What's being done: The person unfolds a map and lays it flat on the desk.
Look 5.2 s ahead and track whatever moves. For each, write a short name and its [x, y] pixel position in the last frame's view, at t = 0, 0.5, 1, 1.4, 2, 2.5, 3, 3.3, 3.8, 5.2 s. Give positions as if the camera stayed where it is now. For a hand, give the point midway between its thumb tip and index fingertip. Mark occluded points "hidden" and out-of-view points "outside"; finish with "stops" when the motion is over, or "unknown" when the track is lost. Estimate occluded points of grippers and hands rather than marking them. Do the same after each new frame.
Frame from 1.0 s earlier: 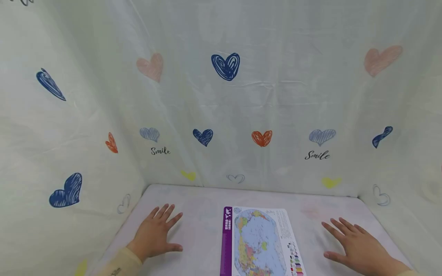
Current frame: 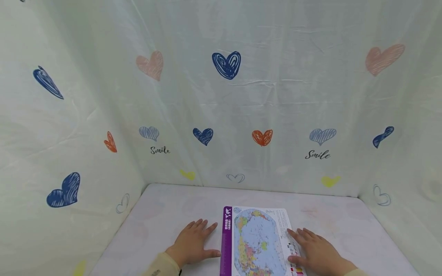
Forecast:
folding world map: [260, 242] [261, 242] [261, 242] [261, 241] [261, 239] [261, 239] [260, 238] [261, 237] [261, 235] [257, 230]
left hand: [216, 242] [226, 246] [229, 243] [226, 241] [226, 243] [225, 241] [223, 240] [222, 240] [219, 238] [191, 231]
right hand: [289, 249] [286, 252] [287, 251] [287, 248] [288, 244] [287, 242] [289, 239] [290, 236] [295, 234] [311, 227]

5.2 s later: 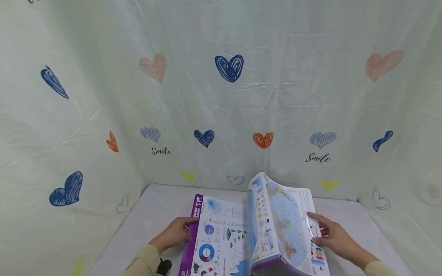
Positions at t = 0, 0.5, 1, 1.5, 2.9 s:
folding world map: [257, 232] [254, 231] [251, 232] [251, 233] [253, 241]
left hand: [191, 232] [181, 231] [173, 229] [164, 230] [155, 232]
right hand: [310, 229] [316, 228] [322, 229] [332, 235] [343, 246]

